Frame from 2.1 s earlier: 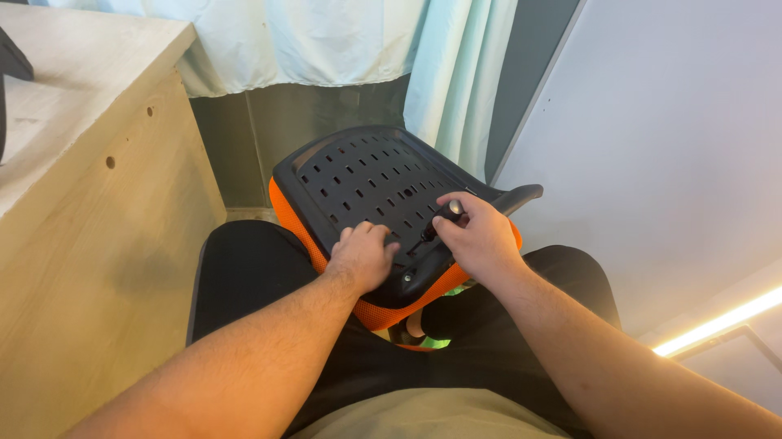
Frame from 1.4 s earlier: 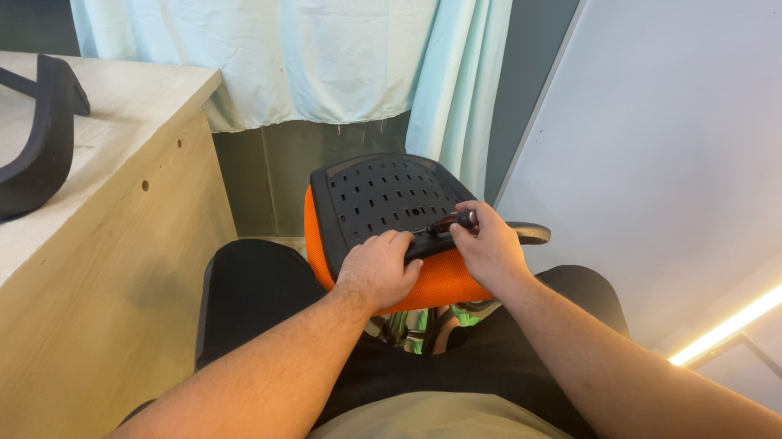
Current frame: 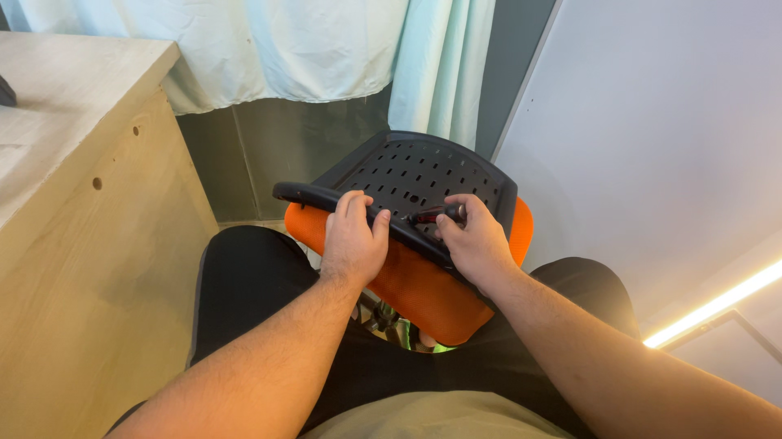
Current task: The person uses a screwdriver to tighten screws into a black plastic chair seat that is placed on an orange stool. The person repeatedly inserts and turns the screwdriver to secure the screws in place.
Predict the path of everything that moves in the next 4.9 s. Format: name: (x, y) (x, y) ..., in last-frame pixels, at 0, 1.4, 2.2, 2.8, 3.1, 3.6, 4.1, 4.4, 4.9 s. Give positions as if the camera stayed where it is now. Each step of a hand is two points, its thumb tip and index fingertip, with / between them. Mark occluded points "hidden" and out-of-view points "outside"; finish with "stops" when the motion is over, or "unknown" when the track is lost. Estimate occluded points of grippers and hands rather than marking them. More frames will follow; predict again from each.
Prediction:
red and black screwdriver: (430, 216) (409, 221) (382, 219) (381, 222) (386, 223) (383, 225) (383, 228) (383, 222) (403, 209)
black perforated plastic chair seat: (413, 195) (391, 197) (400, 202) stops
orange padded stool: (409, 259) (392, 263) stops
left hand: (385, 215)/(367, 200) (409, 231)/(404, 222) (389, 224)/(381, 211) (396, 227)/(387, 214) (401, 229)/(391, 213) (404, 230)/(391, 214) (404, 235)/(392, 221) (403, 230)/(391, 212) (356, 202)/(352, 191)
right hand: (440, 217)/(447, 203) (423, 236)/(415, 209) (441, 270)/(447, 270) (444, 282)/(443, 279) (442, 272)/(447, 273) (440, 279)/(443, 274) (444, 276)/(449, 271) (438, 243)/(441, 244) (390, 231)/(398, 227)

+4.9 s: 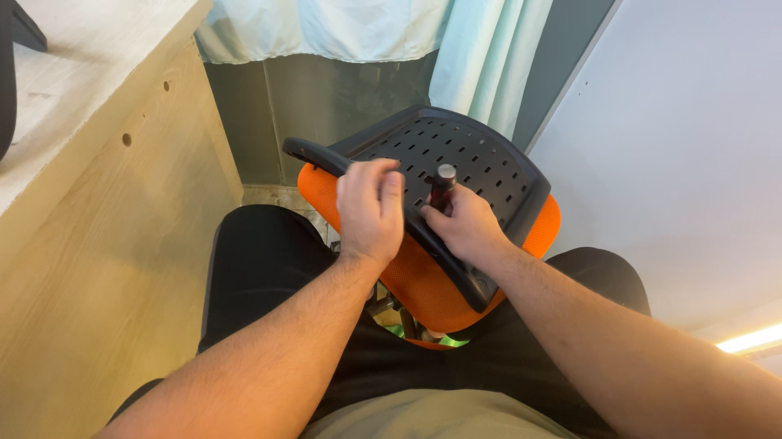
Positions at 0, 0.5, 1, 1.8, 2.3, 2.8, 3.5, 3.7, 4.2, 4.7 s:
red and black screwdriver: (441, 190) (442, 194) (441, 192) (464, 196) (435, 196) stops
black perforated plastic chair seat: (434, 184) (436, 176) (424, 172) (435, 176) (436, 180) (433, 178) stops
left hand: (396, 178)/(392, 166) (365, 220)/(365, 239) (370, 233)/(349, 238) (394, 184)/(354, 160) (427, 218)/(427, 204) (420, 213)/(422, 192) stops
right hand: (425, 212)/(433, 209) (428, 210)/(432, 207) (424, 205)/(430, 202) (441, 203)/(446, 197) (462, 228)/(453, 220) (456, 256)/(441, 249) (434, 259)/(429, 253) (440, 269)/(436, 265) (436, 262)/(444, 266) (427, 254)/(448, 269)

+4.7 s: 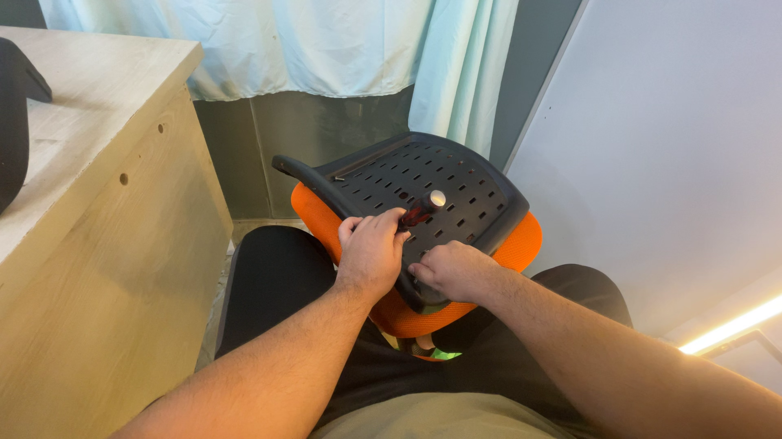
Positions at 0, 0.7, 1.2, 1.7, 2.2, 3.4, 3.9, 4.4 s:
red and black screwdriver: (417, 213) (438, 216) (490, 202) (470, 208) (470, 204) (465, 187) (454, 197) (447, 207)
left hand: (404, 235)/(403, 216) (418, 238)/(424, 216) (432, 273)/(421, 262) (423, 276)/(415, 280) (419, 278)/(412, 276) (425, 248)/(416, 228) (425, 273)/(416, 275) (427, 281)/(415, 280)
right hand: (412, 269)/(432, 283) (423, 227)/(423, 213) (468, 204)/(494, 185) (454, 211)/(486, 167) (459, 210)/(484, 164) (461, 191)/(478, 135) (463, 175)/(463, 136) (456, 184)/(457, 155)

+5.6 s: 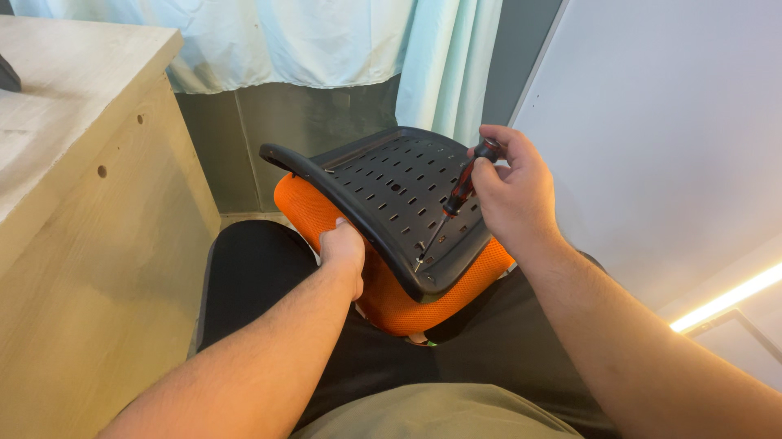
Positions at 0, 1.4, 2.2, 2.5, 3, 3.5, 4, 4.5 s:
left hand: (342, 217)/(339, 232) (392, 199)/(369, 202) (436, 237)/(429, 205) (456, 217)/(446, 200) (445, 218)/(439, 204) (421, 260)/(411, 265) (403, 230)/(389, 196) (397, 218)/(372, 216)
right hand: (483, 159)/(482, 132) (491, 156)/(494, 123) (473, 162)/(477, 124) (473, 156)/(465, 123) (465, 162)/(467, 130) (471, 161)/(465, 124) (466, 170)/(467, 127) (474, 167)/(475, 131)

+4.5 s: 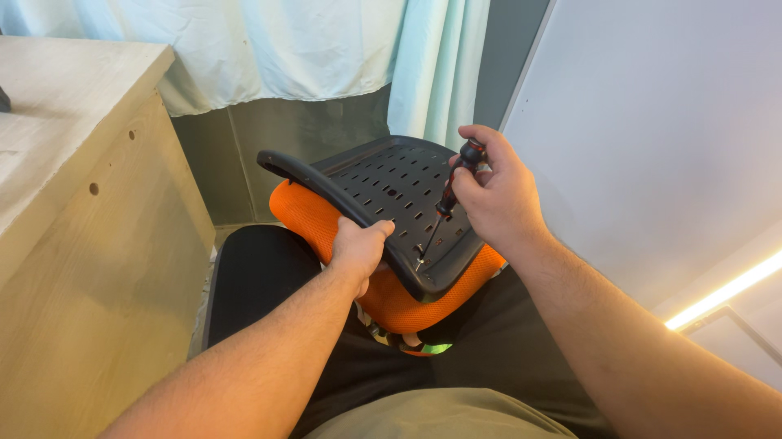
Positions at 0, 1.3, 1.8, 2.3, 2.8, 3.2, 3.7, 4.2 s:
red and black screwdriver: (450, 194) (443, 194) (442, 198) (444, 198) (441, 202) (437, 200) (431, 202) (438, 202)
small metal screw: (419, 265) (419, 265) (419, 265) hidden hidden hidden hidden (407, 277)
left hand: (391, 223)/(366, 223) (438, 233)/(424, 210) (439, 222)/(435, 212) (425, 272)/(410, 260) (417, 276)/(402, 273) (412, 276)/(398, 279) (411, 276)/(404, 274) (421, 287)/(401, 278)
right hand: (463, 169)/(462, 134) (466, 164)/(451, 131) (452, 159)/(446, 132) (465, 156)/(448, 141) (450, 171)/(447, 143) (454, 166)/(440, 140) (441, 169)/(435, 139) (456, 166)/(439, 139)

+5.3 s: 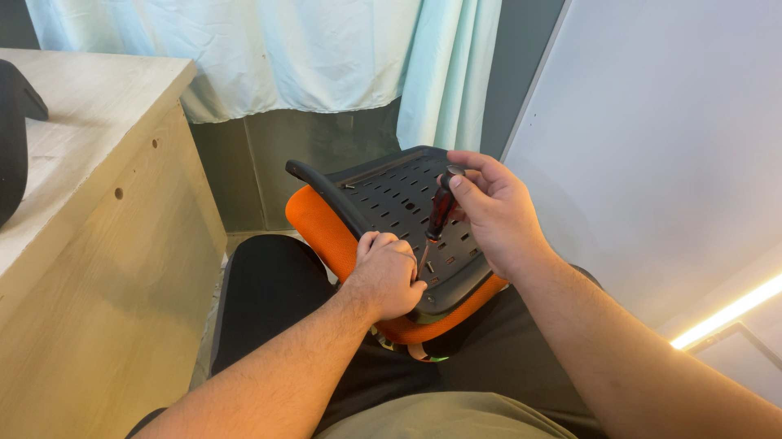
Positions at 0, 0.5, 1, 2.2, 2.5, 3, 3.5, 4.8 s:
left hand: (419, 290)/(406, 290) (421, 289)/(408, 286) (418, 289)/(409, 287) (422, 288)/(419, 281) (422, 286)/(423, 264) (418, 288)/(424, 266) (420, 285)/(422, 271) (442, 241)/(438, 229)
right hand: (457, 177)/(448, 159) (466, 178)/(442, 160) (458, 177)/(443, 161) (457, 177)/(444, 157) (467, 179)/(446, 159) (456, 180)/(445, 159) (452, 178)/(446, 154) (471, 172)/(465, 174)

